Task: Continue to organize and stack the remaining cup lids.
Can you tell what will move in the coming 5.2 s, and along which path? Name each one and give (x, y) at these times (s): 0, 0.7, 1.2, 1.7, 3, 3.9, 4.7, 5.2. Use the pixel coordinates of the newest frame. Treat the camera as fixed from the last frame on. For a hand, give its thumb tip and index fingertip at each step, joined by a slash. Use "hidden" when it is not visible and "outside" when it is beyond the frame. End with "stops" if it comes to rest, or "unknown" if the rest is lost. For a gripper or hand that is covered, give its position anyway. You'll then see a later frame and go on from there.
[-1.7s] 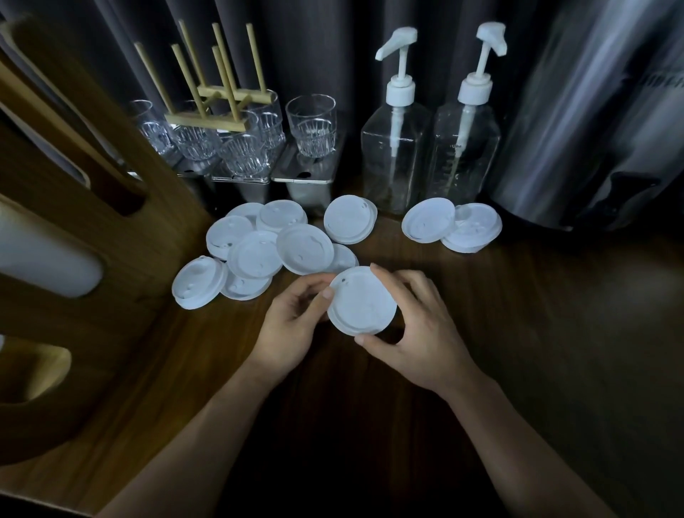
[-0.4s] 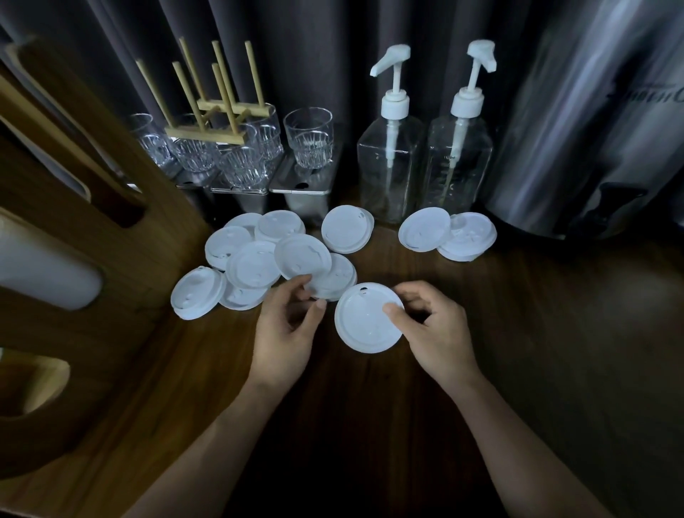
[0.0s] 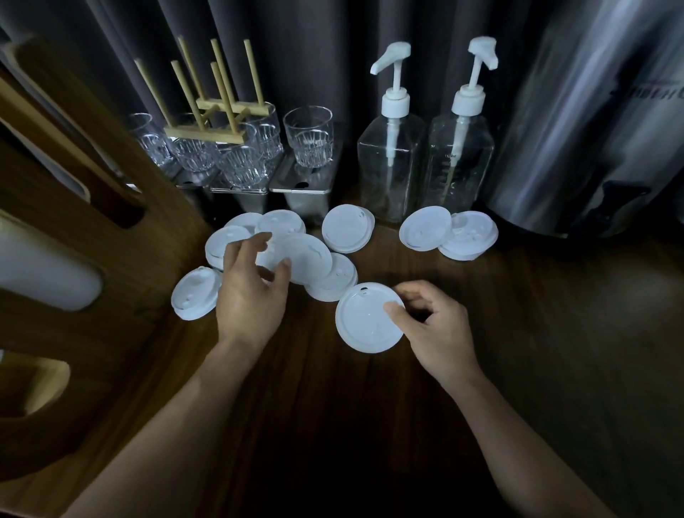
stack of white cup lids: (370, 317) (379, 305) (383, 303) (392, 305) (389, 310) (380, 288) (371, 294) (348, 288)
white cup lid: (303, 258) (334, 266) (359, 276) (384, 303) hidden hidden hidden hidden
white cup lid: (266, 257) (266, 257) (266, 257) (266, 257) (266, 257) (266, 257) (266, 257) (261, 276)
left hand: (285, 257)/(267, 233) (320, 280)/(309, 245) (346, 310)/(338, 269) (366, 326)/(365, 294) (360, 315)/(365, 290) (350, 293)/(353, 278) (297, 285)/(297, 273) (269, 308)/(274, 296)
right hand: (387, 306)/(392, 293) (397, 294)/(403, 286) (401, 292)/(406, 286) (403, 291)/(415, 281) (407, 292)/(401, 273) (368, 337)/(392, 268) (358, 332)/(375, 278) (337, 326)/(352, 272)

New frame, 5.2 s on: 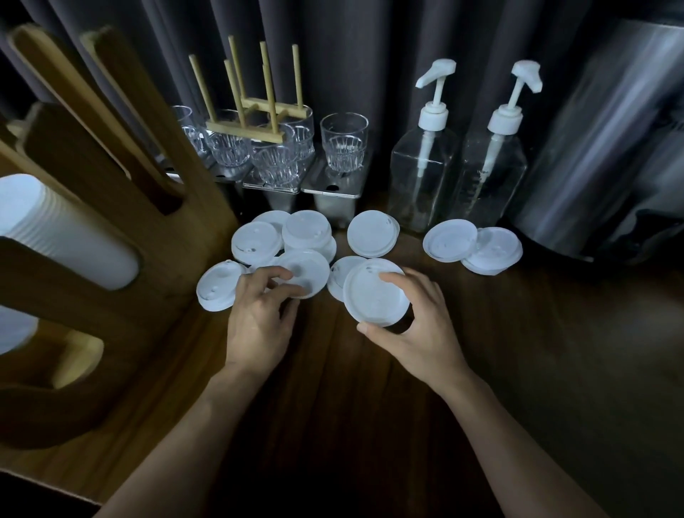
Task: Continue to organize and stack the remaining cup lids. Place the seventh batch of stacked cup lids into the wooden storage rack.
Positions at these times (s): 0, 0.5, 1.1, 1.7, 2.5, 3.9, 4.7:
stack of white cup lids: (376, 292) (377, 309) (380, 313) (370, 304) (359, 316) (171, 361) outside
white cup lid: (300, 272) (341, 312) (349, 286) (366, 298) hidden hidden hidden
left hand: (293, 305)/(299, 294) (309, 305)/(330, 303) (335, 313)/(317, 277) (360, 340)/(346, 293) (341, 310)/(356, 285) (63, 354)/(94, 325) outside
right hand: (363, 328)/(379, 277) (366, 349)/(379, 292) (367, 354)/(382, 296) (359, 336)/(385, 286) (378, 321)/(381, 317) (200, 354)/(189, 324) outside

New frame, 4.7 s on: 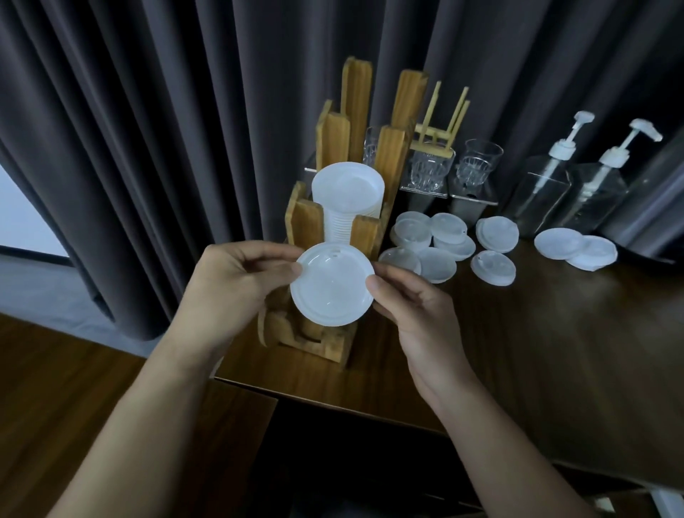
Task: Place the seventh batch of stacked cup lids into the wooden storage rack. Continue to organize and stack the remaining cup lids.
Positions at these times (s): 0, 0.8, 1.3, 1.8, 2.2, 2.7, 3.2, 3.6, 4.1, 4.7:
stack of white cup lids: (332, 283) (324, 292) (322, 305) stops
left hand: (295, 268)/(303, 254) (299, 274)/(303, 270) (297, 287)/(302, 282) (298, 289)/(302, 285) (299, 293)/(301, 288) (298, 303)/(286, 294) (297, 281)/(288, 280) (354, 253)/(353, 267) (476, 288)/(470, 276) (429, 298)/(417, 273)
right hand: (371, 280)/(370, 265) (352, 291)/(357, 285) (354, 296)/(349, 301) (353, 302)/(350, 297) (353, 306)/(350, 304) (349, 310)/(360, 314) (354, 296)/(364, 302) (405, 263)/(408, 270) (502, 276)/(498, 268) (488, 299)/(487, 289)

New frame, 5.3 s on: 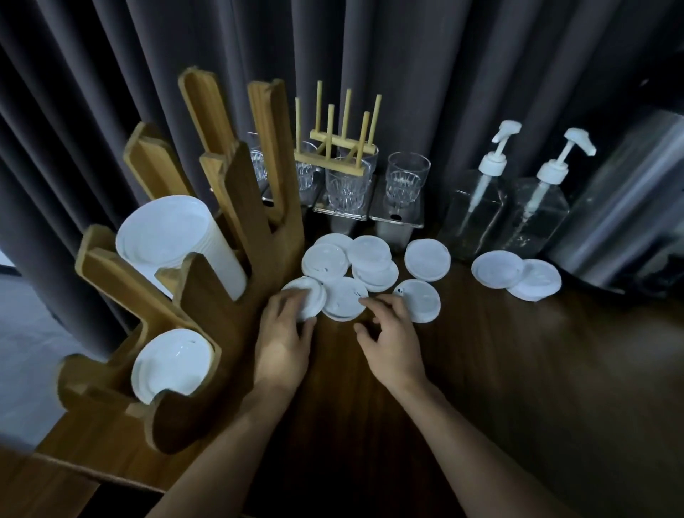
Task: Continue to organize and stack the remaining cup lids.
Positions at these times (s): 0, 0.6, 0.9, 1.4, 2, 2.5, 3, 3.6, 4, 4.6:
white cup lid: (305, 297) (313, 296) (319, 297) (333, 311) (349, 330) (359, 333) (365, 335) (360, 323) (359, 312) (353, 306)
white cup lid: (344, 298) (360, 302) (375, 294) (358, 316) (350, 328) (359, 331) (365, 333) (360, 320) (359, 310) (353, 304)
left hand: (308, 319)/(304, 291) (293, 305)/(296, 294) (293, 305)/(291, 297) (329, 324)/(327, 288) (328, 318)/(336, 298) (336, 321)/(345, 307) (347, 348)/(350, 313) (333, 315)/(344, 300) (333, 303)/(341, 288) (329, 302)/(334, 287)
right hand: (357, 325)/(361, 298) (376, 323)/(377, 299) (391, 303)/(392, 298) (365, 315)/(382, 318) (364, 311)/(368, 306) (373, 312)/(374, 308) (373, 314)/(375, 308) (389, 301)/(389, 296) (395, 318)/(393, 292) (425, 276)/(416, 270)

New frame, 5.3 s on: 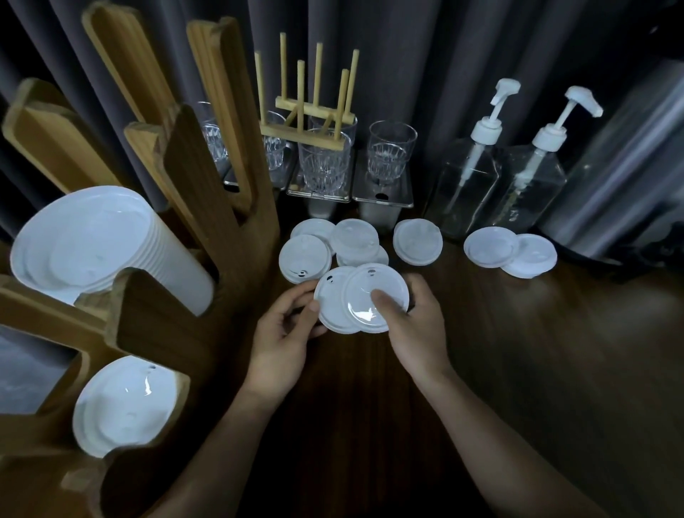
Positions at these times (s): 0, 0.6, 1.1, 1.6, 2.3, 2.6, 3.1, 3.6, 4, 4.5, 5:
white cup lid: (340, 302) (352, 310) (352, 313) (353, 314) (335, 294) (335, 293) (338, 296) (336, 296) (334, 295) (337, 298) (339, 300)
white cup lid: (375, 297) (354, 308) (353, 310) (353, 312) (335, 292) (335, 290) (338, 293) (336, 294) (330, 288) hidden hidden
white cup lid: (355, 239) (355, 239) (355, 239) (355, 239) (355, 239) (354, 237) (374, 246) (376, 276) (355, 299) (347, 294) (341, 297)
left hand: (315, 302)/(318, 281) (316, 303)/(326, 283) (327, 312)/(331, 282) (335, 326)/(332, 286) (308, 297)/(308, 271) (308, 297)/(307, 273) (314, 296)/(314, 275) (315, 299)/(313, 277) stops
right hand: (374, 292)/(384, 281) (358, 300)/(360, 267) (363, 291)/(351, 264) (361, 288)/(357, 273) (372, 262)/(371, 246) (361, 269)/(363, 245) (362, 270)/(388, 258) (353, 302)/(389, 249) (332, 328)/(370, 273) (333, 326)/(363, 264) (331, 332)/(356, 266)

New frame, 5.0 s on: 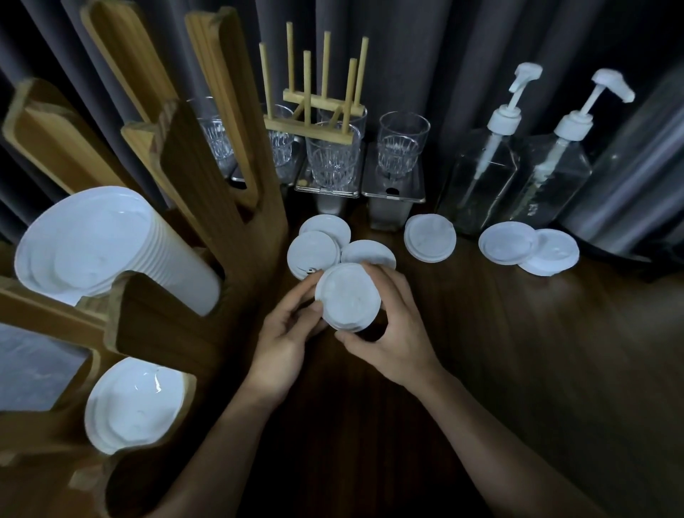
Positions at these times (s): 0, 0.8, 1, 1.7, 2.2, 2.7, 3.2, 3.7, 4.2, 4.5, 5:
white cup lid: (369, 255) (369, 255) (369, 255) (380, 269) (401, 259) (374, 279) (370, 293) (363, 296) (360, 300) stops
left hand: (318, 301)/(322, 272) (320, 298)/(324, 271) (318, 295)/(319, 270) (324, 297)/(328, 285) (325, 297)/(329, 285) (323, 297)/(327, 282) (326, 298)/(328, 273) stops
right hand: (339, 331)/(365, 264) (335, 324)/(367, 268) (389, 284)/(378, 267) (379, 308)/(398, 286) (394, 294)/(423, 274) (374, 314)/(391, 295) (346, 325)/(366, 319) (345, 330)/(358, 291) (341, 334)/(359, 289) (340, 334)/(357, 288) (340, 333)/(355, 282)

